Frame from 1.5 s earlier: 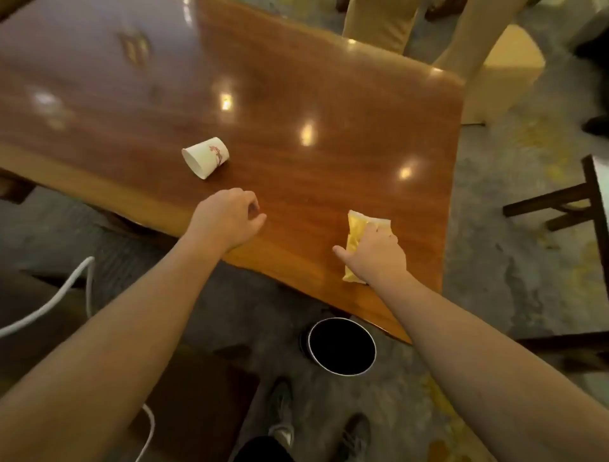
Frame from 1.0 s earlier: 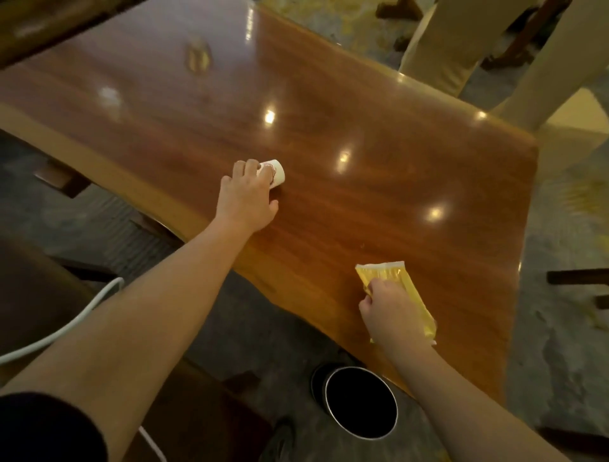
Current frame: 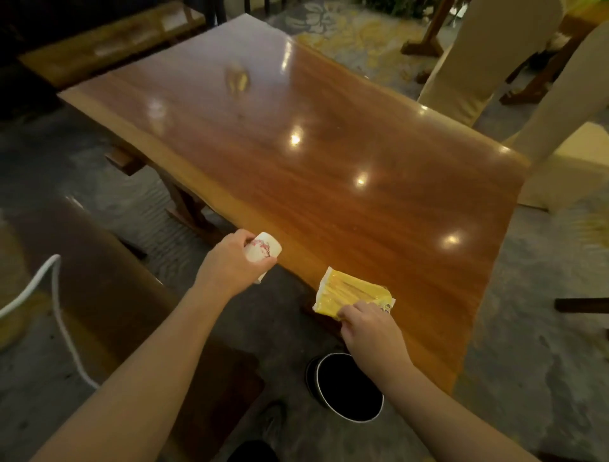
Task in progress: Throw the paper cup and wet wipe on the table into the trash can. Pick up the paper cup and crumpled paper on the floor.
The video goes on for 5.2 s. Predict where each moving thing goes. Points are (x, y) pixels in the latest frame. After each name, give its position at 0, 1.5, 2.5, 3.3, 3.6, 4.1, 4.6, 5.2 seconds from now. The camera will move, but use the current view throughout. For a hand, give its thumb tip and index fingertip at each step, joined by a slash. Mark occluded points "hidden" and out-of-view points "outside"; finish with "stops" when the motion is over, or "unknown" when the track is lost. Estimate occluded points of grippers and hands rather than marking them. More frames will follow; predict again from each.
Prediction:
white paper cup with red blossom print: (262, 251) (358, 396) hidden hidden hidden hidden hidden hidden
yellow wet wipe packet: (352, 294) (402, 428) (335, 378) (335, 378) hidden hidden hidden hidden
left hand: (275, 258)/(253, 237) (343, 392)/(332, 390) (306, 400)/(301, 393) (575, 388)/(570, 376) outside (575, 223)/(562, 218) (513, 211)/(504, 211) (459, 236)/(443, 238)
right hand: (341, 319)/(336, 315) (409, 460)/(402, 453) (353, 424)/(353, 410) outside/(599, 400) outside outside (544, 192)/(540, 193) (488, 218)/(484, 215)

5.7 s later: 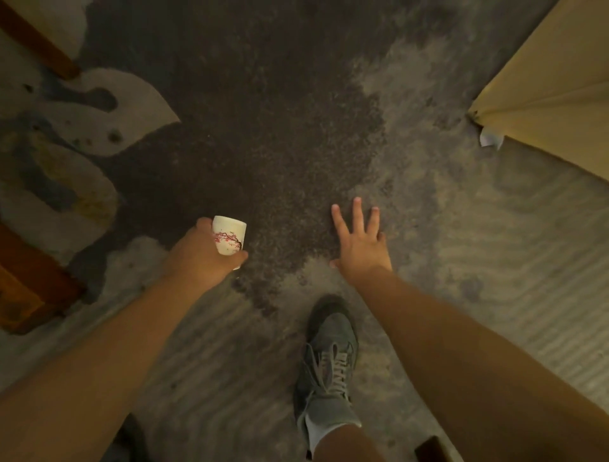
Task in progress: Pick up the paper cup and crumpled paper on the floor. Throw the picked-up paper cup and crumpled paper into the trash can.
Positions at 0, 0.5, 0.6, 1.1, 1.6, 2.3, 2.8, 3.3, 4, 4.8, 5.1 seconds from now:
white paper cup with red blossom print: (227, 238) (331, 171) (341, 163) (278, 136) hidden outside outside hidden hidden hidden hidden
left hand: (248, 256)/(216, 235) (357, 188)/(324, 160) (367, 181)/(335, 152) (313, 148)/(260, 110) unknown
right hand: (331, 263)/(339, 205) (419, 197)/(428, 177) (452, 169)/(481, 163) (454, 163)/(476, 152) outside outside outside unknown

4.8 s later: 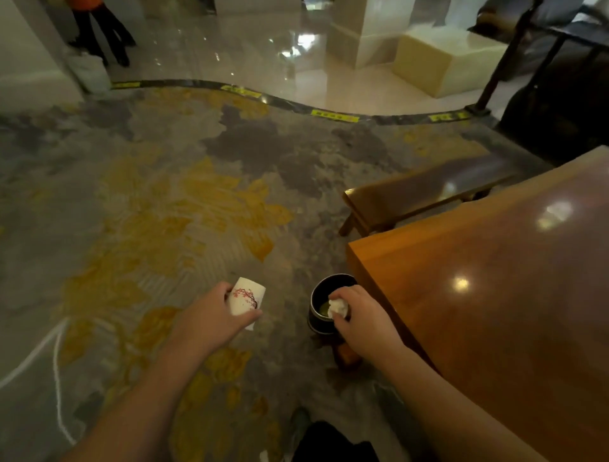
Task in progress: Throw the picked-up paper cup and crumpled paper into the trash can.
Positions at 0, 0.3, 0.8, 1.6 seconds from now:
white paper cup with red blossom print: (245, 299) (281, 240) (296, 228) (340, 274)
crumpled white paper ball: (338, 308) (329, 272) (332, 267) hidden
left hand: (263, 311)/(237, 293) (292, 249)/(277, 239) (300, 234)/(293, 228) (342, 268)/(326, 272)
right hand: (332, 314)/(329, 297) (324, 274)/(325, 265) (326, 269)/(334, 268) (318, 305)/(325, 304)

